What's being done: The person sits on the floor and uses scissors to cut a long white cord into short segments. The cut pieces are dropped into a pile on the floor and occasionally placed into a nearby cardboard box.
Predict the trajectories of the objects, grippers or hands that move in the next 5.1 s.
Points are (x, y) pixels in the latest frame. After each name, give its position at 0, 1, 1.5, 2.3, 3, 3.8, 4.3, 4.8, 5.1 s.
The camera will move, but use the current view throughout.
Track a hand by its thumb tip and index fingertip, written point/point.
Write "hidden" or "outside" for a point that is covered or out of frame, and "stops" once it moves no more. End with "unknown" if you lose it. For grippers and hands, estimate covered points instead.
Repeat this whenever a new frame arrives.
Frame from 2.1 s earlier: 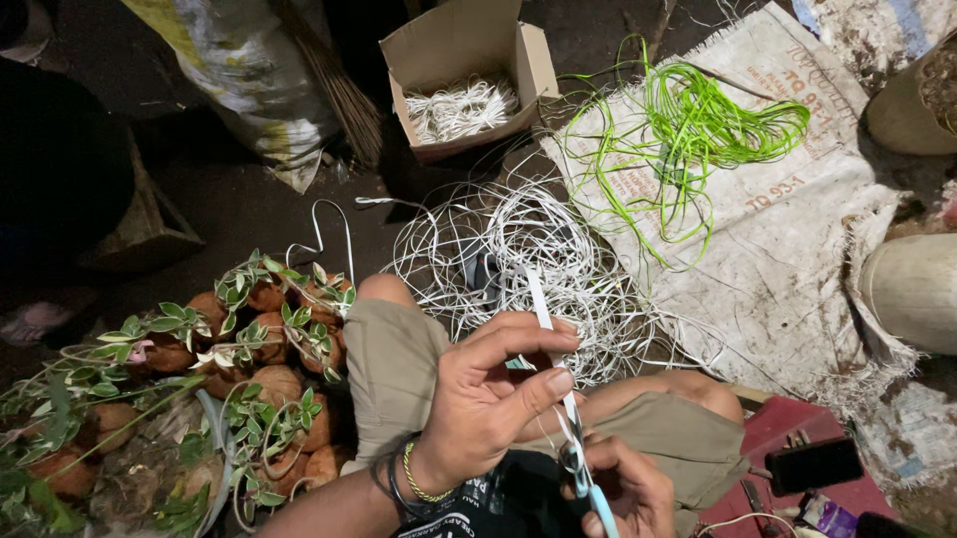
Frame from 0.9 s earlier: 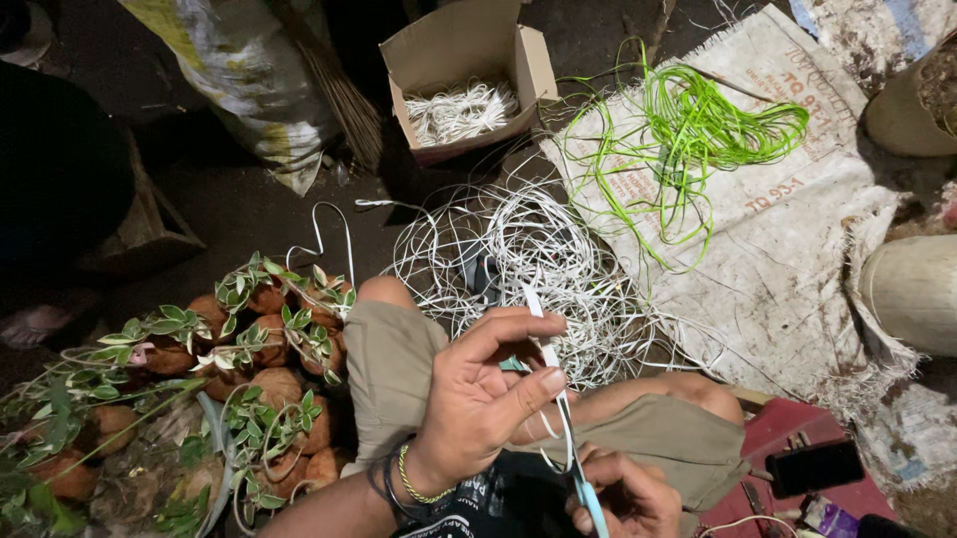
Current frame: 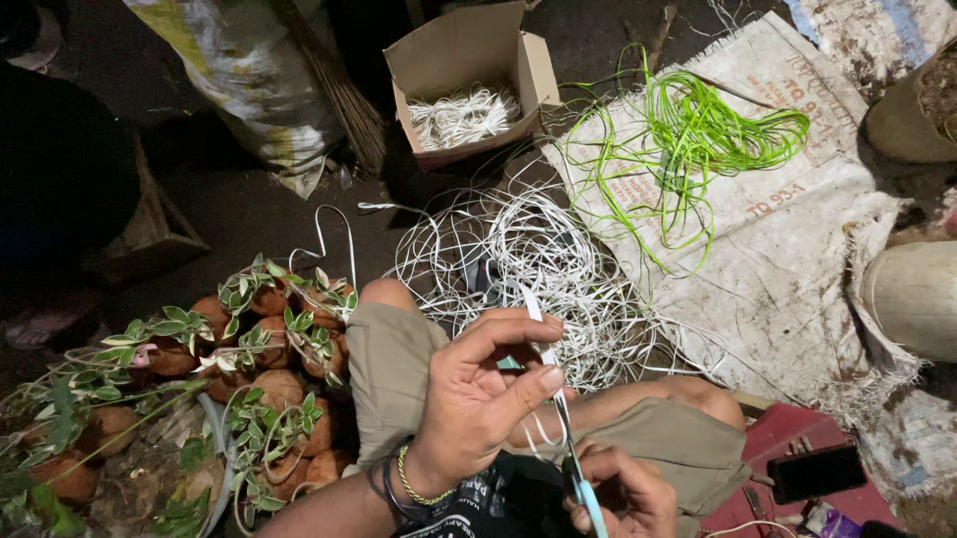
long flat white cord: (544, 344) (543, 341) (545, 339) (550, 334) (534, 335) (538, 331) (536, 319) (540, 324) (539, 327)
left hand: (554, 374)/(555, 330) (551, 377)/(557, 348) (554, 376)/(560, 349) (560, 375)/(565, 347) (541, 357)/(547, 325) (550, 372)/(556, 342) (547, 359)/(553, 328) (553, 362)/(565, 339) (551, 366)/(563, 343)

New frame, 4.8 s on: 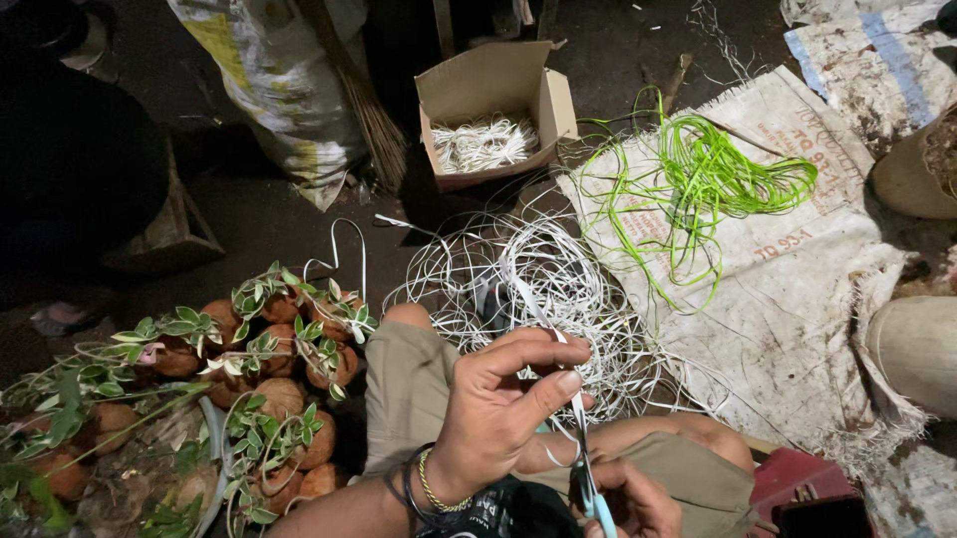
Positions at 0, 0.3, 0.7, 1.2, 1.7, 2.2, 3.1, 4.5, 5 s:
scissors with light blue handles: (589, 487) (588, 488) (584, 481) (579, 483) (580, 462) (655, 391) (808, 496) (611, 430) (589, 421)
long flat white cord: (561, 341) (559, 344) (558, 343) (558, 366) (556, 333) (575, 339) (624, 205) (564, 369) (551, 385)
left hand: (572, 379)/(585, 357) (570, 383)/(583, 360) (568, 382)/(578, 358) (558, 366)/(572, 342) (563, 356)/(556, 286) (587, 364)/(567, 290) outside (586, 379)/(577, 346) (569, 387)/(579, 377)
right hand: (588, 517)/(585, 492) (586, 521)/(583, 494) (581, 513)/(587, 493) (569, 513)/(581, 498) (574, 498)/(580, 478) (657, 418)/(647, 385) (793, 494)/(791, 506) (610, 444)/(616, 420) (580, 436)/(589, 409)

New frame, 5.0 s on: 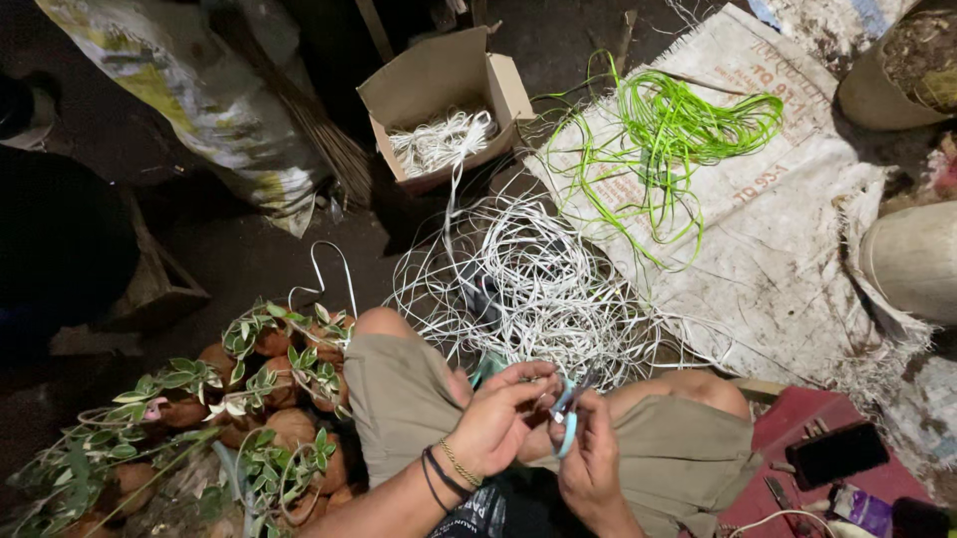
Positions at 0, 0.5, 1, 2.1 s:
scissors with light blue handles: (567, 409) (614, 406) (563, 469) (567, 462)
long flat white cord: (523, 381) (520, 348) (523, 343) (528, 333)
left hand: (540, 379)/(549, 367) (534, 345)/(537, 327) (533, 355)/(542, 322) (548, 371)/(548, 350)
right hand: (559, 427)/(565, 398) (598, 431)/(597, 394) (570, 498)/(559, 474) (564, 488)/(555, 451)

